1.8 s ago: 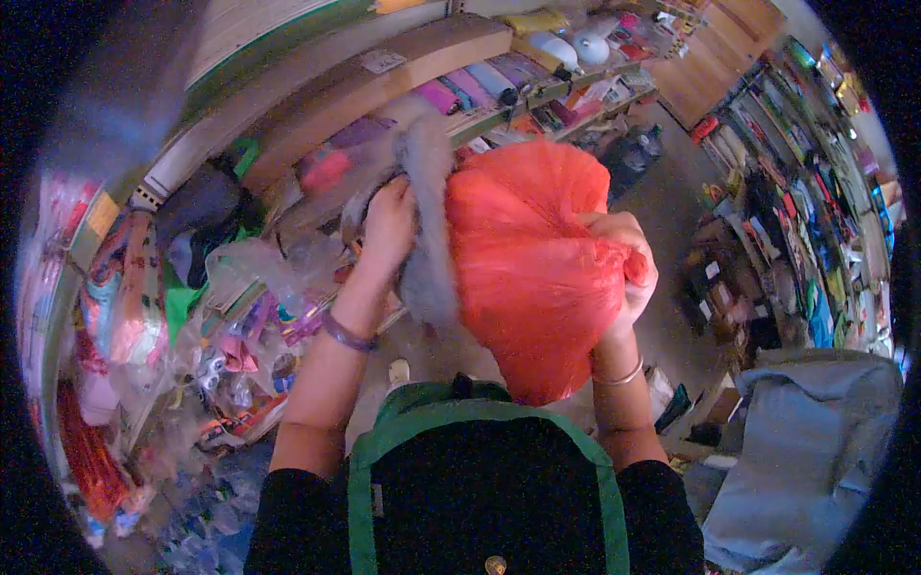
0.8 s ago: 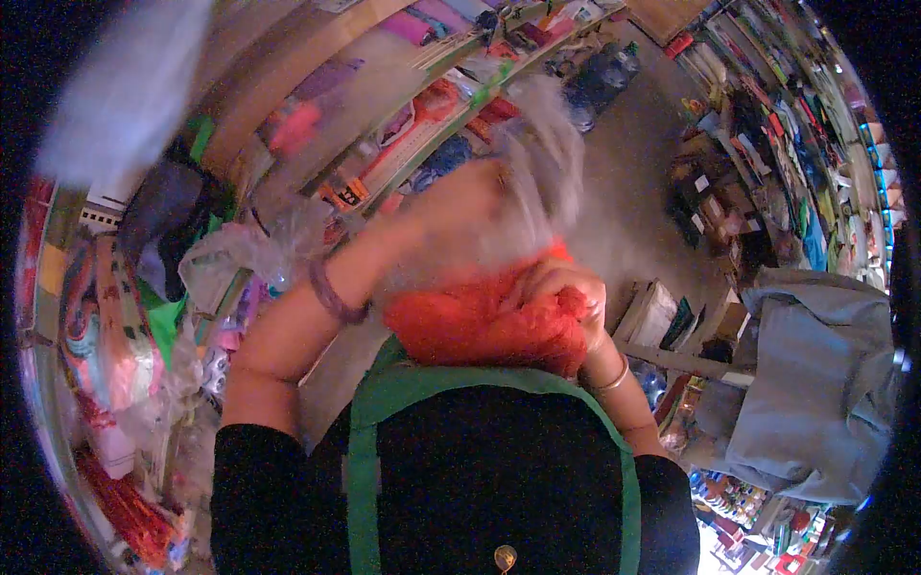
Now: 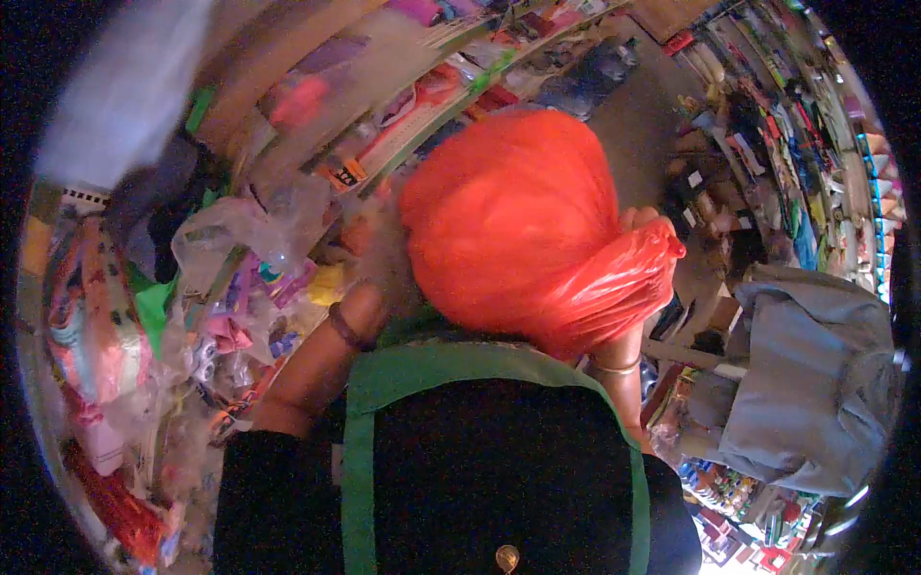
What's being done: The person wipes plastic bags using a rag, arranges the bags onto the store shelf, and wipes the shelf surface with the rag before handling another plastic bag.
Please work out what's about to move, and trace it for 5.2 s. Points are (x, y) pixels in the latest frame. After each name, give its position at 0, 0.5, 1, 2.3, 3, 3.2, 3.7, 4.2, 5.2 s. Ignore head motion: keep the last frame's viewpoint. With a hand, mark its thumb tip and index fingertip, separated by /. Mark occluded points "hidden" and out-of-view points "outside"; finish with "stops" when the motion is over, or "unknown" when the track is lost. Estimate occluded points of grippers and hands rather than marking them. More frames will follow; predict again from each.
orange-red plastic bag: (525, 230) (572, 241) (563, 189) (502, 141) (524, 202) (499, 221) (544, 169) (486, 265) (496, 244)
gray rag: (383, 244) (462, 206) (445, 222) (354, 153) (455, 169) (395, 175) (495, 218) (485, 171) (422, 162)
left hand: (445, 224)/(446, 187) (508, 244)/(514, 191) (487, 208)/(489, 175) (363, 119)/(388, 100) (474, 187)/(479, 151) (408, 177)/(410, 169) (530, 270)/(539, 242) (517, 189)/(524, 160) (500, 184)/(505, 169)
right hand: (663, 244)/(645, 234) (633, 225)/(624, 208) (712, 182)/(691, 160) (620, 122)/(626, 103) (560, 169)/(563, 146) (553, 176)/(553, 150) (547, 164)/(532, 151) (521, 182)/(515, 161) (534, 224)/(534, 212)

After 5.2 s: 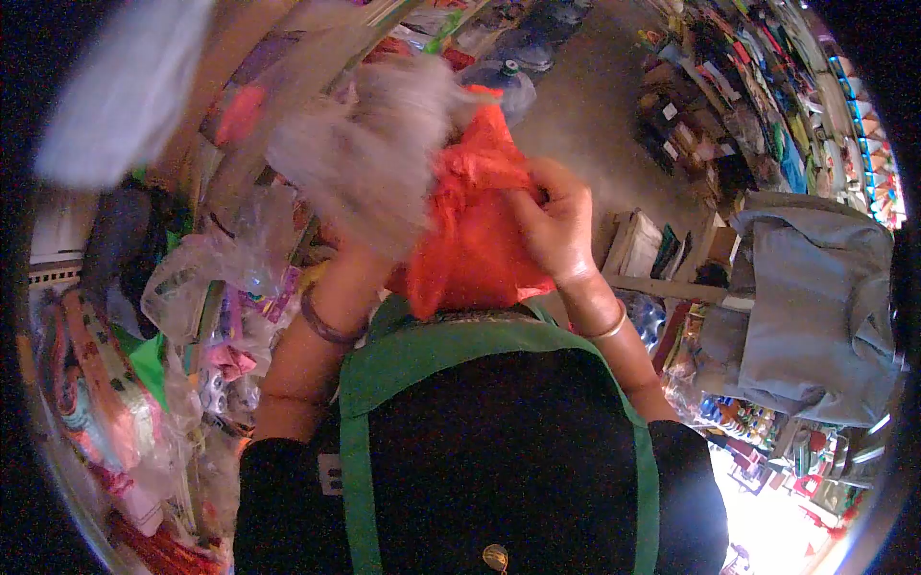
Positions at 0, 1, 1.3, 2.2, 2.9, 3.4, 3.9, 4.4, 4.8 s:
orange-red plastic bag: (475, 223) (487, 248) (486, 222) (490, 215) (493, 245) (520, 293) (469, 250) (475, 262) (517, 245)
gray rag: (374, 151) hidden hidden hidden (405, 191) (497, 215) (391, 221) (424, 209) (406, 188)
right hand: (513, 193)/(511, 180) (514, 223)/(523, 215) (538, 230)/(540, 224) (507, 256)/(529, 197) (497, 197)/(499, 167) (564, 211)/(527, 196) (512, 245)/(508, 193) (506, 239)/(504, 208) (570, 208)/(564, 197)

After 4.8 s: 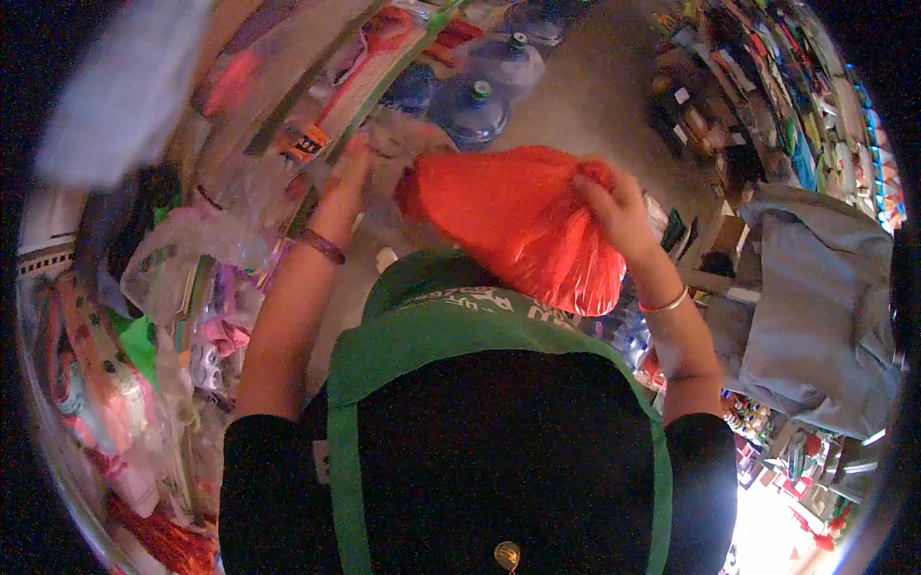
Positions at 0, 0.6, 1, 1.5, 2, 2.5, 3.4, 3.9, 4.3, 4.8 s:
orange-red plastic bag: (518, 218) (549, 81) (578, 96) (629, 50) (558, 117) (522, 196) (496, 214) (533, 201) (513, 191) (500, 208)
gray rag: (400, 155) (527, 198) (428, 82) (472, 167) (410, 53) (389, 151) (421, 98) (419, 204) (389, 211) (434, 114)
left hand: (412, 166)/(414, 137) (518, 230)/(537, 194) (468, 110)/(463, 77) (543, 157)/(544, 116) (471, 68)/(479, 30) (396, 143)/(431, 131) (446, 111)/(453, 89) (503, 242)/(507, 190) (420, 217)/(420, 184) (452, 161)/(468, 124)
right hand: (577, 181)/(571, 170) (666, 101)/(643, 72) (729, 159)/(709, 112) (738, 159)/(721, 124) (703, 102)/(697, 88) (666, 175)/(646, 171) (617, 236)/(601, 245) (622, 215)/(601, 217) (626, 209)/(607, 207) (525, 303)/(520, 295)

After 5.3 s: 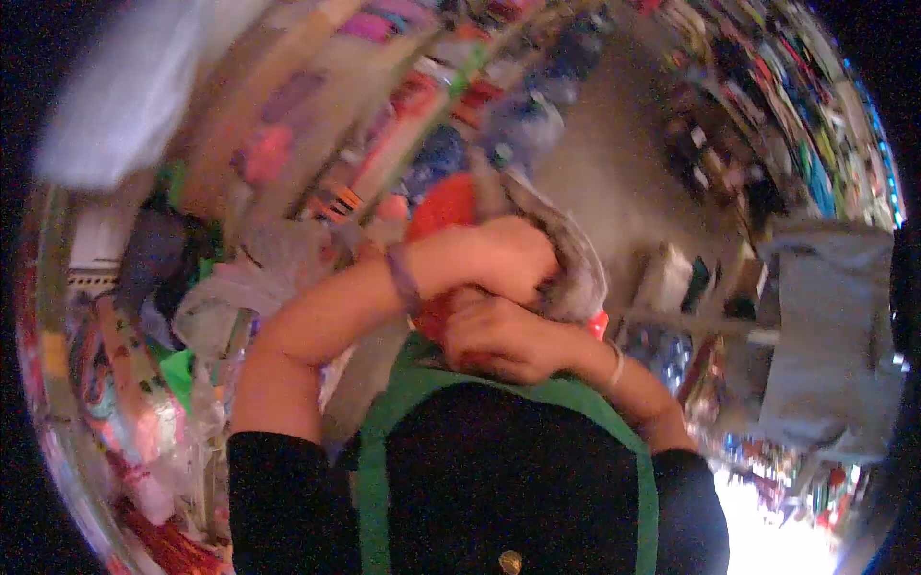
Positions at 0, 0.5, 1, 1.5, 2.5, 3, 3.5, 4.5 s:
orange-red plastic bag: (443, 218) (413, 269) outside hidden hidden hidden hidden hidden
gray rag: (554, 252) (344, 176) (345, 175) (352, 169) hidden hidden hidden outside
left hand: (523, 294)/(520, 277) (356, 201)/(360, 192) (437, 303)/(421, 198) unknown
right hand: (464, 370)/(461, 363) (512, 270)/(510, 271) unknown

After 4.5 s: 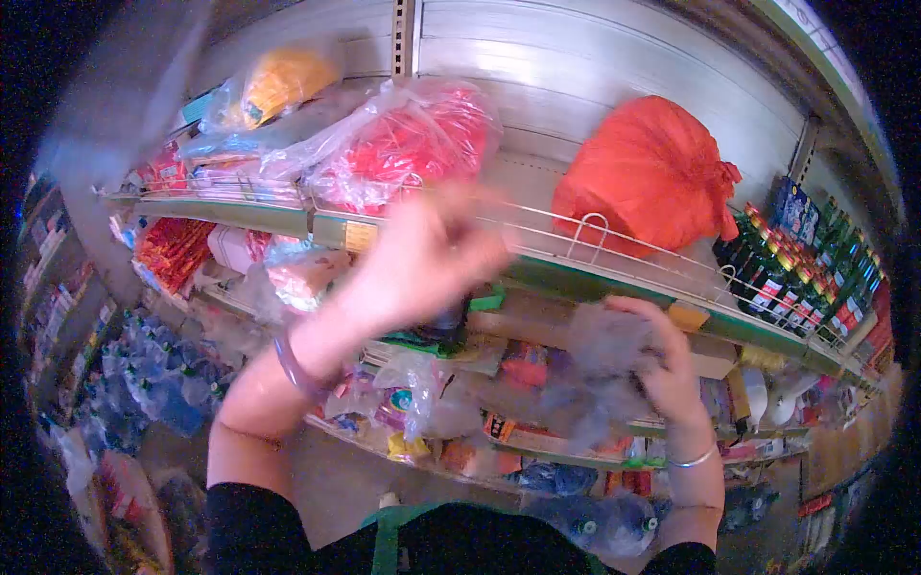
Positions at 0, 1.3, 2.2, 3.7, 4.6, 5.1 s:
gray rag: (602, 367) (617, 421) (401, 486) (306, 504) (290, 539) outside
clear plastic bag with red contents: (410, 144) (408, 81) (276, 406) (291, 541) (333, 561) (291, 534)
left hand: (503, 242)/(504, 211) outside (196, 353)/(209, 315) outside outside outside
right hand: (621, 364)/(607, 304) (627, 421)/(632, 376) (417, 485)/(402, 472) (334, 510)/(308, 487) (308, 526)/(293, 524) (311, 572)/(296, 574)

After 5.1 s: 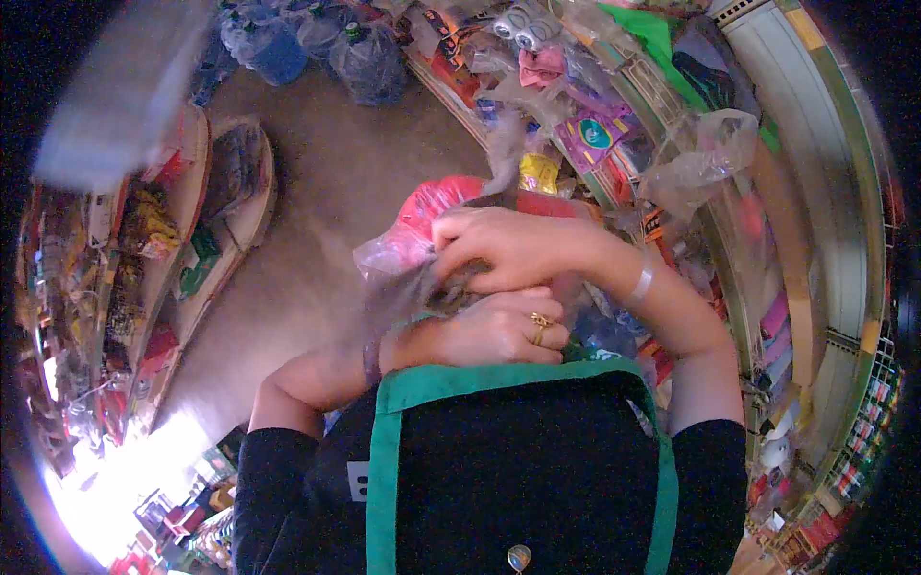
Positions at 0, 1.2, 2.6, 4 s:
gray rag: (424, 287) (444, 135) (501, 124) (469, 217)
clear plastic bag with red contents: (446, 208) (467, 251) (473, 243) (473, 128)
left hand: (530, 367)/(548, 356) (466, 202)/(436, 132) (490, 172)/(492, 145) (487, 269)/(513, 270)
right hand: (474, 284)/(444, 280) (499, 219)/(509, 160) (544, 170)/(545, 146) (599, 56)/(563, 34)

